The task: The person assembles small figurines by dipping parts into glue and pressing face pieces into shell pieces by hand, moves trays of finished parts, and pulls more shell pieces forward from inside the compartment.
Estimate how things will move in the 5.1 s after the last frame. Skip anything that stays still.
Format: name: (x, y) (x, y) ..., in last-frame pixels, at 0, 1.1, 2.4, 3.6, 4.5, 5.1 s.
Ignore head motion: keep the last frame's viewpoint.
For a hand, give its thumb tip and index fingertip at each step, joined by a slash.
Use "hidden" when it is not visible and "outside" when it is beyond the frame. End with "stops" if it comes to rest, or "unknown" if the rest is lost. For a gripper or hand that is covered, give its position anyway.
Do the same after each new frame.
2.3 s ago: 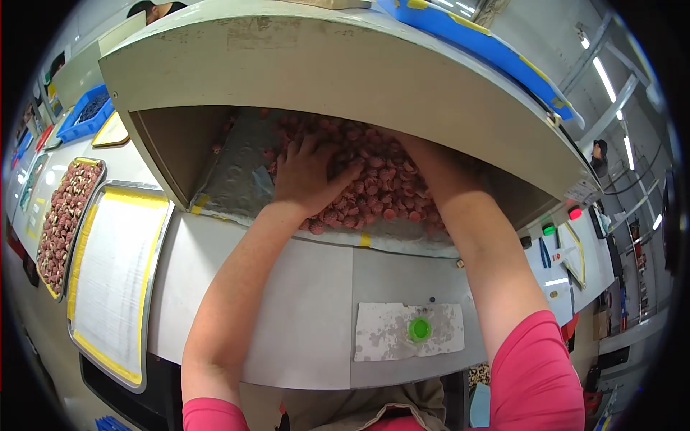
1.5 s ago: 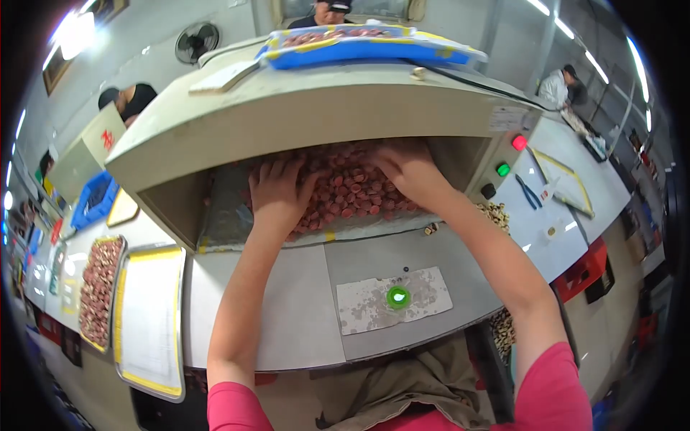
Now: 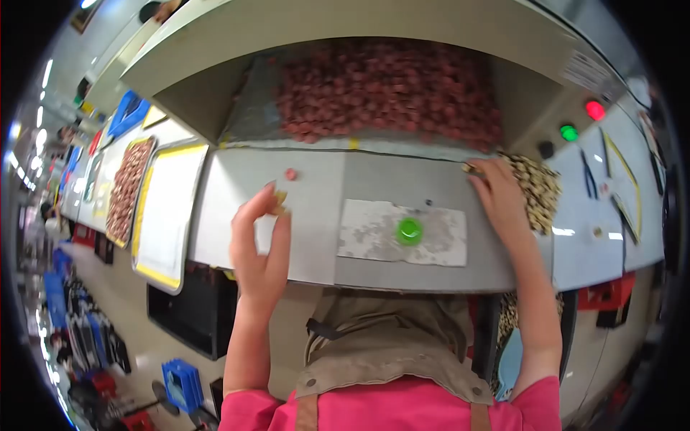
pink shell piece: (290, 173) hidden (375, 239) (382, 242) (409, 261) (425, 272)
cream and brown face piece: (469, 168) (472, 205) (457, 208) (392, 245) (411, 287) (413, 270)
left hand: (281, 219)/(268, 187) (339, 230)/(336, 207) (362, 241)/(375, 224) (371, 242)/(388, 230) (401, 281)/(410, 242) (415, 258)/(424, 240)
right hand: (476, 179)/(474, 163) (485, 214)/(479, 202) (471, 215)/(474, 205) (398, 245)/(396, 233) (403, 300)/(402, 278) (423, 286)/(426, 260)

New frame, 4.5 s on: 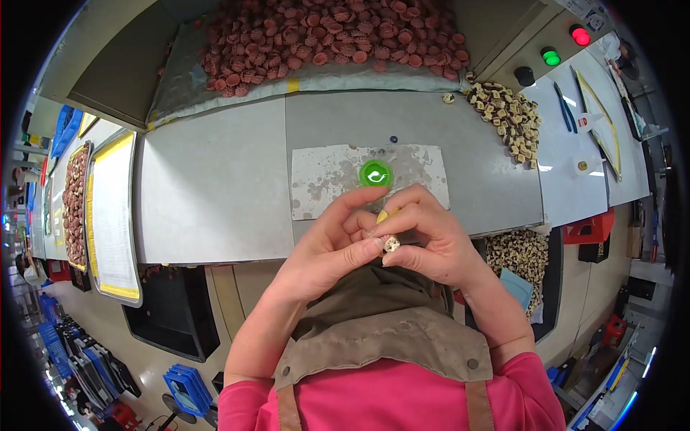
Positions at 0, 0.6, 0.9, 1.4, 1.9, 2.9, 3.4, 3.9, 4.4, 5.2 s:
pink shell piece: (378, 214) (394, 225) (389, 227) hidden hidden (156, 154) stops
cream and brown face piece: (390, 245) (385, 223) (382, 225) (389, 231) (310, 205) (158, 157) stops
pink shell piece: hidden hidden hidden hidden hidden (326, 194) (348, 194) (350, 193) hidden hidden
cream and brown face piece: (447, 98) (447, 98) (447, 98) (447, 98) (447, 98) (458, 154) (371, 175) (373, 174) (359, 191) (376, 226)
left hand: (377, 241)/(380, 189) (391, 209)/(397, 184) (398, 212)/(398, 187) (398, 219)/(395, 194) (189, 152)/(179, 126) (329, 192)/(331, 171) (328, 196)/(342, 174) (328, 192)/(344, 172) (344, 206)/(340, 181) (358, 222)/(367, 177)
right hand: (385, 264)/(379, 236) (406, 243)/(405, 209) (412, 232)/(404, 211) (414, 235)/(404, 217) (472, 116)/(471, 98) (467, 161)/(462, 148) (388, 183)/(377, 168) (388, 185)/(377, 165) (365, 206)/(361, 182) (369, 242)/(366, 213)

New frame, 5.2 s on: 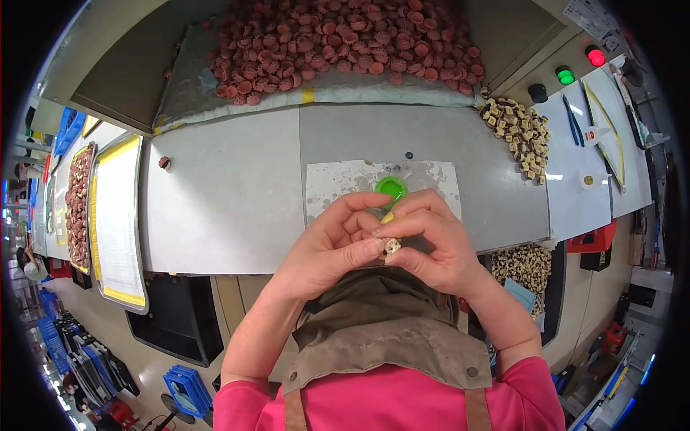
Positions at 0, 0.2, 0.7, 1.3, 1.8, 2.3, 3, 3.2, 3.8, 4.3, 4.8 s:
pink shell piece: hidden hidden (389, 226) (260, 195) (166, 174) stops
cream and brown face piece: (392, 246) (392, 237) (382, 226) (252, 197) (169, 179) stops
cream and brown face piece: hidden hidden hidden hidden hidden (479, 149) (434, 187) (434, 187) (384, 193) (395, 191) (382, 214)
left hand: (376, 243)/(384, 195) (382, 237)/(388, 197) (377, 221)/(387, 196) (200, 172)/(194, 155) (380, 72)/(373, 54) (332, 184)/(332, 163) (357, 220)/(372, 196) (355, 218)/(369, 194) (352, 216)/(364, 191) (359, 213)/(370, 190) (364, 220)/(370, 197)
right hand: (386, 262)/(384, 234) (396, 251)/(392, 227) (399, 241)/(396, 218) (502, 144)/(506, 125) (485, 133)/(491, 125) (482, 159)/(482, 143) (436, 203)/(434, 177) (442, 201)/(442, 179) (396, 201)/(392, 189) (406, 198)/(402, 182) (392, 226)/(390, 206)

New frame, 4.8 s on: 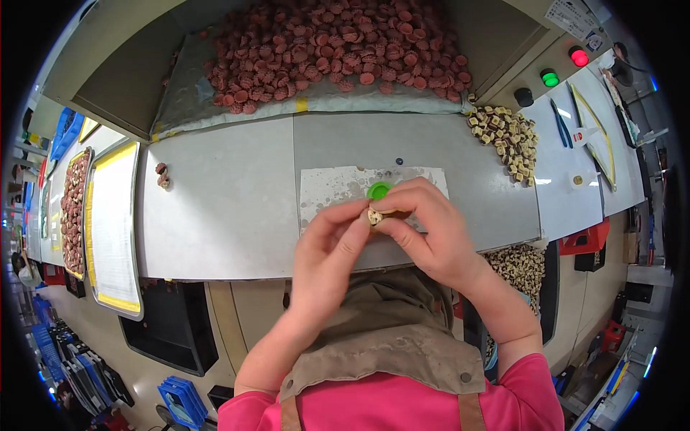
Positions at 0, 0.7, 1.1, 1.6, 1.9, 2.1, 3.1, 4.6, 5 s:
pink shell piece: (365, 217) (385, 248) (389, 241) (393, 232) (366, 239) (321, 239) (147, 235) stops
cream and brown face piece: (374, 217) (392, 252) (389, 247) (383, 230) (358, 240) hidden hidden hidden hidden
cream and brown face piece: hidden hidden hidden hidden hidden hidden (464, 174) hidden (376, 205)
left hand: (357, 222)/(362, 201) (375, 241)/(380, 198) (387, 239)/(387, 200) (376, 225)/(385, 198) (357, 245)/(356, 216) (214, 197)/(211, 179) (311, 154)/(306, 138) (342, 214)/(352, 193) (342, 213)/(355, 195)
right hand: (384, 227)/(381, 208) (386, 270)/(383, 240) (394, 265)/(389, 231) (401, 236)/(393, 216) (413, 241)/(405, 221) (503, 176)/(504, 159) (472, 182)/(467, 170) (398, 207)/(391, 196) (393, 210)/(384, 195)

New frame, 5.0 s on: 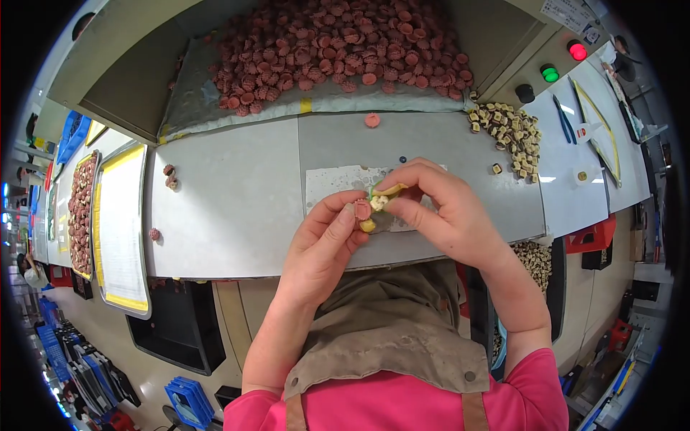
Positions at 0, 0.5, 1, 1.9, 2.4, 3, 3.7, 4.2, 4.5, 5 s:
pink shell piece: (362, 209) (364, 207) (375, 214) (395, 228) (396, 228) (395, 230) (395, 238) (390, 229) (390, 224) (394, 229)
cream and brown face piece: (378, 201) (372, 207) (373, 205) (398, 234) (399, 234) (390, 229) (388, 236) (383, 227) (383, 224) (388, 231)
left hand: (346, 210)/(358, 193) (354, 213)/(358, 194) (360, 219)/(347, 192) (374, 227)/(369, 180) (366, 217)/(375, 186) (392, 219)/(389, 187) (390, 221)/(393, 192) (380, 215)/(388, 193) (379, 219)/(390, 203) (388, 228)/(396, 213)
right hand: (395, 206)/(386, 192) (382, 214)/(379, 199) (381, 214)/(382, 199) (383, 252)/(385, 224) (387, 250)/(390, 227) (402, 246)/(402, 216) (412, 242)/(404, 227) (406, 240)/(404, 216) (412, 234)/(410, 214) (412, 231)/(411, 223)

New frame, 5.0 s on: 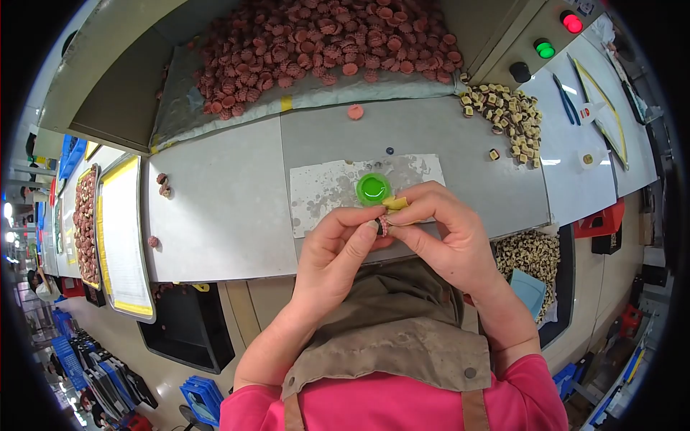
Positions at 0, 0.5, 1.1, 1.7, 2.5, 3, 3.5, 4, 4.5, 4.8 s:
pink shell piece: (385, 224) (388, 225) (286, 206) (198, 190) stops
cream and brown face piece: (378, 226) (382, 227) (284, 208) (199, 192) stops
pink shell piece: (356, 111) (356, 111) (356, 111) (355, 146) (353, 207) (347, 208) (340, 211) (334, 209) (340, 209) (342, 208)
cream and brown face piece: hidden hidden hidden hidden (419, 185) (411, 184) (405, 181) (365, 191) (363, 197) (368, 191)
left hand: (370, 227)/(380, 209) (371, 230)/(379, 212) (208, 190)/(201, 172) (320, 137)/(318, 128) (336, 215)/(347, 189) (322, 212)/(340, 188) (323, 220)/(334, 189) (310, 219)/(324, 191) (317, 218)/(330, 189) (320, 215)/(334, 187)
right hand: (397, 229)/(395, 221) (401, 225)/(396, 217) (500, 159)/(502, 148) (464, 119)/(468, 111) (429, 196)/(421, 169) (424, 193)/(415, 176) (420, 185)/(410, 175) (383, 199)/(373, 185) (386, 205)/(369, 191) (390, 198)/(375, 185)

